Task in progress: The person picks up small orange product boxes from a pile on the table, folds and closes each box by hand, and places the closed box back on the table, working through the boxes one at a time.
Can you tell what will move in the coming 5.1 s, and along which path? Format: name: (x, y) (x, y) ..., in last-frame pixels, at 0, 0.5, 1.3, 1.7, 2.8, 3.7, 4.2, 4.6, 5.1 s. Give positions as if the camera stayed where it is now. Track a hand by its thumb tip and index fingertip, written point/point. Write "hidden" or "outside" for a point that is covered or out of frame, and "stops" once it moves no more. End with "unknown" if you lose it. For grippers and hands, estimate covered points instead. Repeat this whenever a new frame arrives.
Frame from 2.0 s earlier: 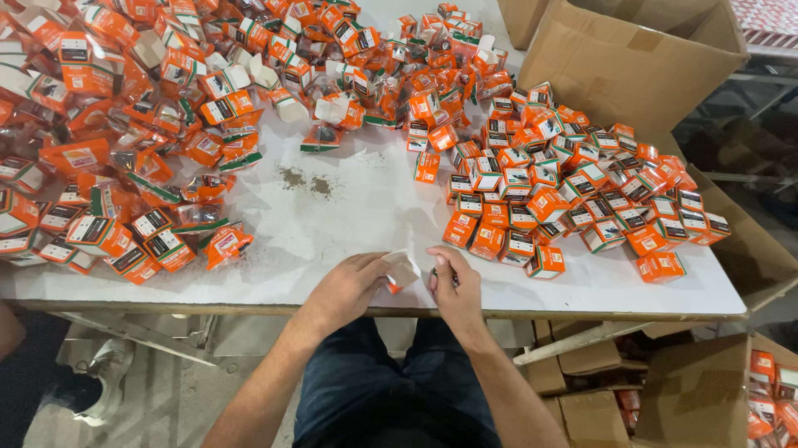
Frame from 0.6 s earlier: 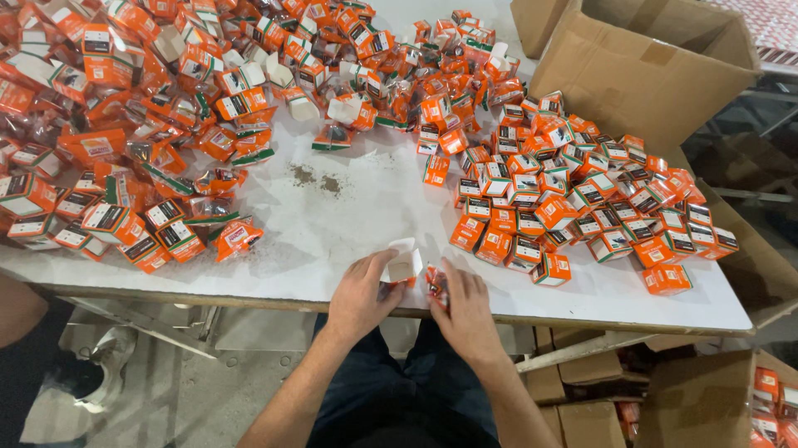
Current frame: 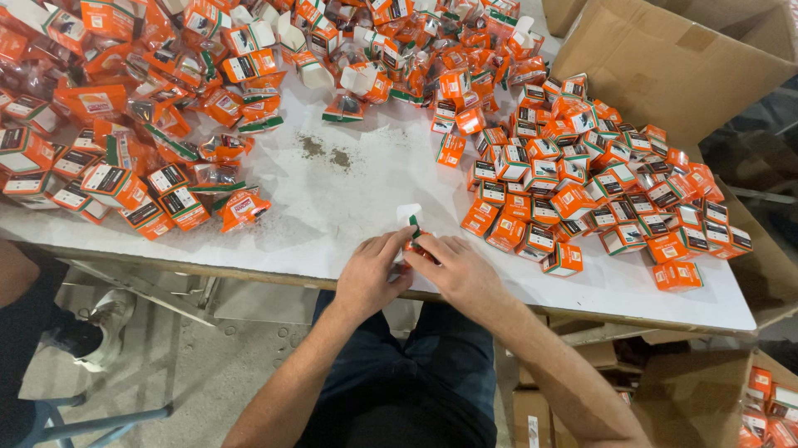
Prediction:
small orange product box: (407, 243) (408, 240) (415, 246) (418, 248) (421, 262) (546, 202) stops
small orange product box: (365, 82) (365, 82) (365, 82) (365, 82) (365, 82) (365, 82) (365, 82) (365, 82) (407, 124)
orange plastic packet: (243, 209) (243, 209) (243, 209) (243, 209) (243, 209) (241, 203) (373, 254) (406, 248) (446, 242)
left hand: (406, 275)/(410, 228) (407, 273)/(406, 236) (407, 271)/(397, 243) (408, 274)/(412, 244) (405, 281)/(399, 254) (296, 237)/(283, 204) (355, 239)/(365, 217) (348, 89)/(348, 71) (386, 134)/(419, 134)
right hand: (427, 273)/(410, 252) (418, 252)/(421, 237) (416, 254)/(422, 225) (431, 251)/(429, 241) (420, 274)/(424, 254) (534, 219)/(543, 203) (367, 258)/(378, 221) (386, 246)/(374, 232) (424, 229)/(435, 225)

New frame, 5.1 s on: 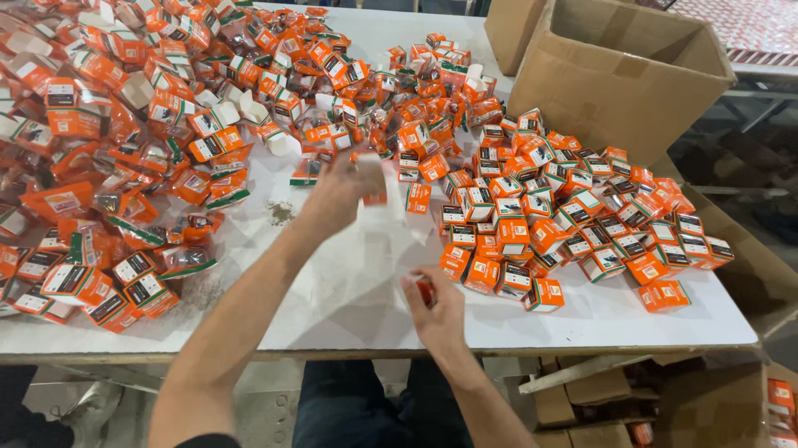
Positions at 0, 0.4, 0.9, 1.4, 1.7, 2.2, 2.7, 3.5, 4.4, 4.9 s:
small orange product box: (370, 180) (389, 310) (390, 299) (388, 299) (394, 306) (393, 303) (395, 303) (398, 315) (512, 239) (512, 239)
orange plastic packet: (424, 290) (415, 289) (417, 293) (401, 300) (397, 303) (392, 309) (396, 310) hidden hidden hidden
orange plastic packet: (308, 172) (308, 172) (308, 172) (308, 172) (308, 172) (308, 172) (308, 172) (308, 172) (320, 166) (386, 273)
left hand: (354, 191)/(385, 187) (373, 317)/(384, 305) (394, 319)/(383, 295) (397, 322)/(382, 280) (395, 325)/(390, 292) (398, 328)/(389, 292) (387, 328)/(391, 300) (397, 330)/(381, 305) (358, 182)/(346, 153) (212, 185)/(196, 166)
right hand: (403, 278)/(414, 272) (406, 289)/(413, 260) (406, 302)/(422, 273) (418, 323)/(403, 294) (409, 317)/(403, 284) (401, 318)/(402, 296) (411, 306)/(410, 284) (407, 318)/(401, 301) (453, 281)/(452, 270) (373, 284)/(384, 260)

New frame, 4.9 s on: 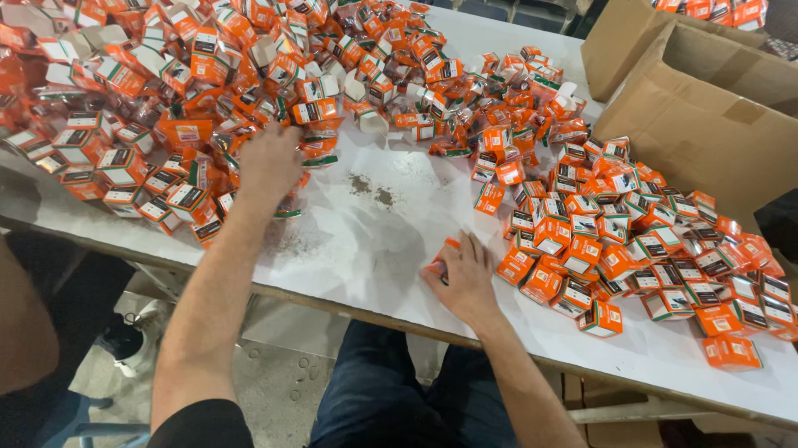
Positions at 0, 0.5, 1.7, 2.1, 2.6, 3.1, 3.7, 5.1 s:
small orange product box: hidden hidden (319, 97) (397, 149) (424, 244) (445, 289) (443, 303) (448, 300)
orange plastic packet: (444, 261) (450, 266) hidden (465, 332) (476, 321) (476, 322) (464, 309) (472, 288)
left hand: (306, 147)/(297, 127) (134, 96)/(97, 79) (359, 117)/(330, 70) (411, 151)/(400, 124) (443, 255)/(434, 210) (426, 313)/(411, 258) (438, 324)/(439, 284) (449, 326)/(443, 280)
right hand: (426, 271)/(441, 251) (456, 269)/(449, 260) (453, 331)/(448, 322) (463, 328)/(456, 317) (470, 304)/(465, 291) (461, 308)/(460, 283) (444, 304)/(458, 293) (466, 323)/(470, 292)

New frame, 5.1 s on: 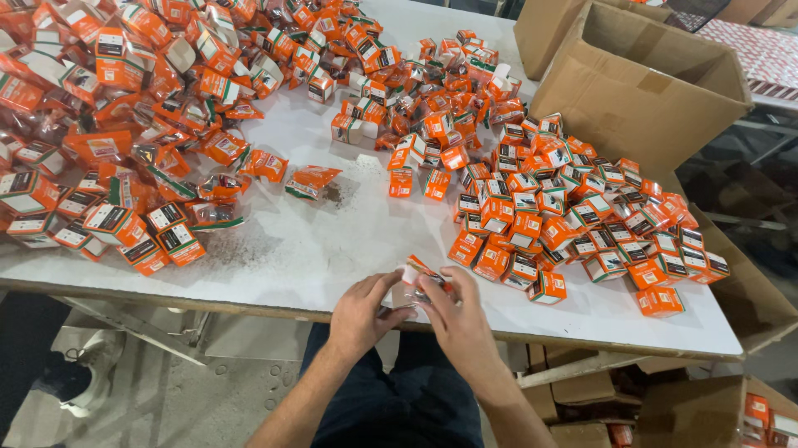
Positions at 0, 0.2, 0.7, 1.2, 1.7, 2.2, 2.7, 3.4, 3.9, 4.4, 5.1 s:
small orange product box: (408, 290) (395, 288) (403, 290) (404, 288) (404, 284) (404, 285) (406, 294) (407, 298) (407, 292) (406, 291) (510, 236)
orange plastic packet: (428, 276) (402, 271) (403, 299) (406, 297) (407, 292) hidden hidden hidden hidden hidden hidden
orange plastic packet: hidden hidden hidden hidden hidden hidden (343, 239) (343, 239) (343, 239) (343, 239) (353, 252)
left hand: (412, 315)/(400, 272) (411, 314)/(388, 267) (412, 316)/(402, 283) (401, 316)/(389, 287) (401, 310)/(401, 289) (394, 312)/(400, 288) (395, 315)/(384, 296) (401, 319)/(401, 291) (397, 317)/(397, 292) (397, 316)/(398, 300) (360, 271)/(348, 236)
right hand: (427, 310)/(427, 280) (424, 311)/(405, 278) (412, 298)/(413, 288) (411, 288)/(412, 281) (416, 297)/(417, 277) (411, 293)/(411, 274) (410, 303)/(406, 283) (418, 306)/(408, 290) (421, 308)/(420, 293) (413, 315)/(414, 299) (491, 239)/(497, 227)

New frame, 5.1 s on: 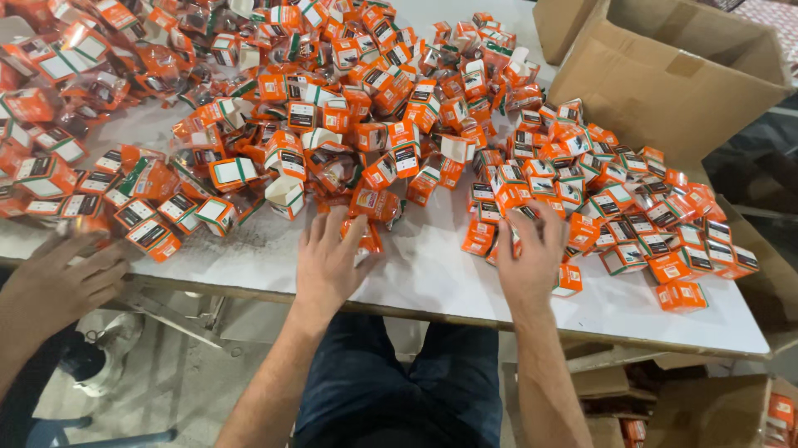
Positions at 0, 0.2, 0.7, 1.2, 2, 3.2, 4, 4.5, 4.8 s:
small orange product box: (286, 195) (286, 195) (287, 195) (401, 255) (423, 274) (428, 272) (437, 271) (433, 275) (433, 279)
orange plastic packet: (362, 240) (394, 279) (398, 283) (445, 270) (456, 274) (421, 273) (432, 269) hidden hidden
left hand: (371, 260)/(358, 224) (383, 285)/(393, 264) (298, 211)/(294, 198) (410, 276)/(412, 234) (423, 296)/(410, 269) (427, 299)/(428, 269) (423, 299)/(427, 270) (427, 298)/(427, 274) (424, 299)/(419, 267)
right hand: (504, 229)/(511, 217) (388, 276)/(392, 243) (398, 281)/(398, 274) (442, 258)/(442, 236) (435, 279)/(454, 257) (430, 290)/(431, 268) (447, 284)/(459, 261) (445, 284)/(441, 273) (445, 292)/(442, 281)

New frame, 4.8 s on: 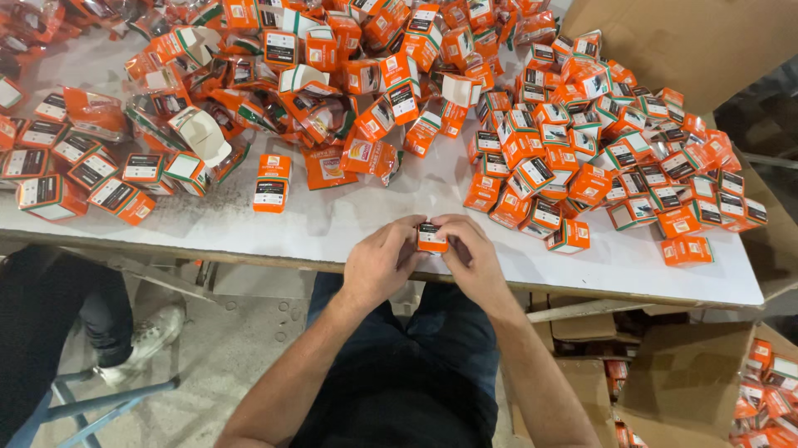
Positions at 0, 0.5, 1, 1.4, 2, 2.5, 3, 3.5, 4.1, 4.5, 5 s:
small orange product box: (431, 236) (431, 237) (510, 206) (524, 187) stops
small orange product box: (272, 184) (272, 184) (272, 184) (272, 184) (265, 185) (396, 245) (423, 234) (424, 237) (425, 228) (420, 224) (419, 222)
orange plastic packet: (369, 158) (369, 158) (369, 158) (374, 163) (431, 245) (447, 235) (461, 233) (452, 238) (477, 249) (426, 228) (422, 227)
left hand: (422, 256)/(417, 224) (420, 258)/(420, 235) (427, 263)/(424, 232) (377, 194)/(380, 155) (251, 203)/(261, 166) (384, 231)/(387, 216) (418, 220)/(406, 206) (417, 240)/(406, 231) (427, 252)/(422, 203) (428, 257)/(425, 209) (429, 254)/(423, 224)
right hand: (443, 249)/(441, 237) (433, 249)/(436, 237) (500, 220)/(505, 206) (447, 211)/(449, 196) (407, 254)/(417, 228) (451, 237)/(440, 213) (447, 227)/(459, 204) (443, 228)/(449, 219) (460, 268)/(487, 231) (441, 255)/(430, 225) (426, 243)/(431, 223)

